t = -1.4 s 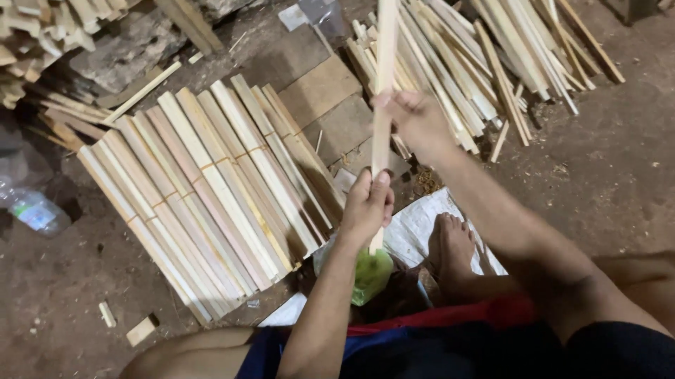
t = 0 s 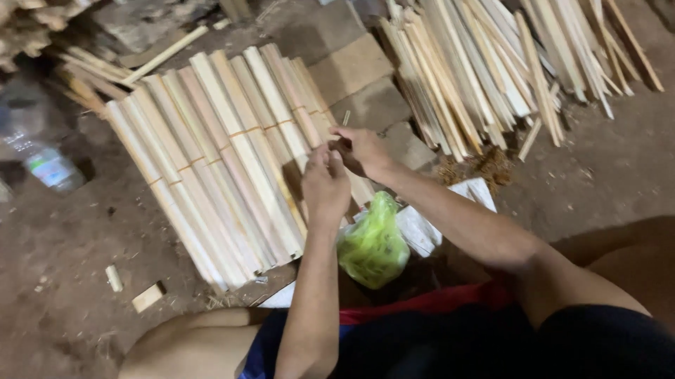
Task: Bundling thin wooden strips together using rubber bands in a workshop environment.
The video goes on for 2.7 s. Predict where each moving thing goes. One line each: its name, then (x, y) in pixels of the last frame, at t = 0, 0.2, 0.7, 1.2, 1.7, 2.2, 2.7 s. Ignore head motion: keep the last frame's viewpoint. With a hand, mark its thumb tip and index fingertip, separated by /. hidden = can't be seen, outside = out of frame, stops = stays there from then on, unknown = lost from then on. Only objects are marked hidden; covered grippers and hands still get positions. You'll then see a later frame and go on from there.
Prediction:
thin tan wooden strip: hidden hidden hidden hidden (451, 78) (336, 122) (378, 138)
left hand: (336, 155)/(330, 147) (372, 141)/(357, 132) (449, 161)/(432, 149) (446, 161)/(431, 153) (426, 153)/(416, 145) (332, 122)/(339, 114) (379, 137)/(380, 126)
right hand: (334, 143)/(330, 135) (366, 136)/(356, 118) (493, 136)/(498, 140) (474, 146)/(483, 143) (459, 131)/(458, 128) (399, 203)/(397, 205) (473, 137)/(479, 131)

